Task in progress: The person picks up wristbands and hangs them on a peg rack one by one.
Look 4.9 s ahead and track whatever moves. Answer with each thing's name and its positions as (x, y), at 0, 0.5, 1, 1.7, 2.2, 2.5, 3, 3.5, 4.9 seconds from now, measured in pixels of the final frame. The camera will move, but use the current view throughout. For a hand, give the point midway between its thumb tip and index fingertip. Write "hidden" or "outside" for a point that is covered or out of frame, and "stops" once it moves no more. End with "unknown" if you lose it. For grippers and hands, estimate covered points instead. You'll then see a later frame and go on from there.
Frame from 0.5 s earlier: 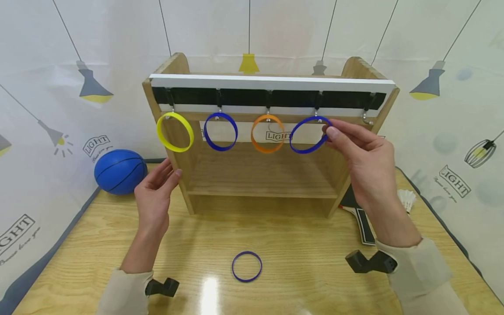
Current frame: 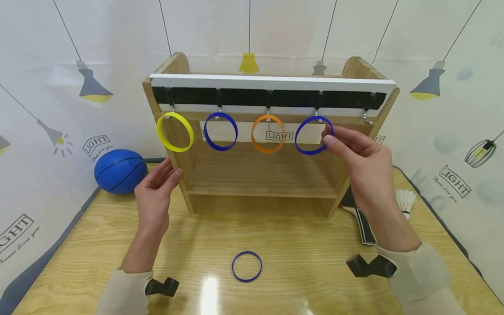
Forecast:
blue silicone wristband: (247, 267) (247, 267) (247, 267) (247, 267) (247, 267) (247, 267) (247, 266) (247, 267) (260, 263)
right hand: (326, 136) (321, 151) (313, 167) (299, 189) (276, 213) (262, 234) (254, 250) (256, 252) (266, 247)

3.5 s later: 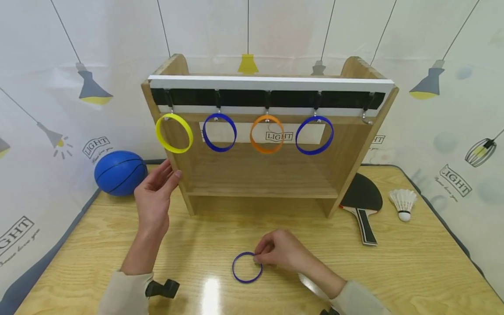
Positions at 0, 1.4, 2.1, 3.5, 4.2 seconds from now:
blue silicone wristband: (247, 268) (260, 264) (298, 216) (371, 132) (365, 136)
right hand: (256, 252) (266, 248) (311, 205) (389, 131) (380, 136)

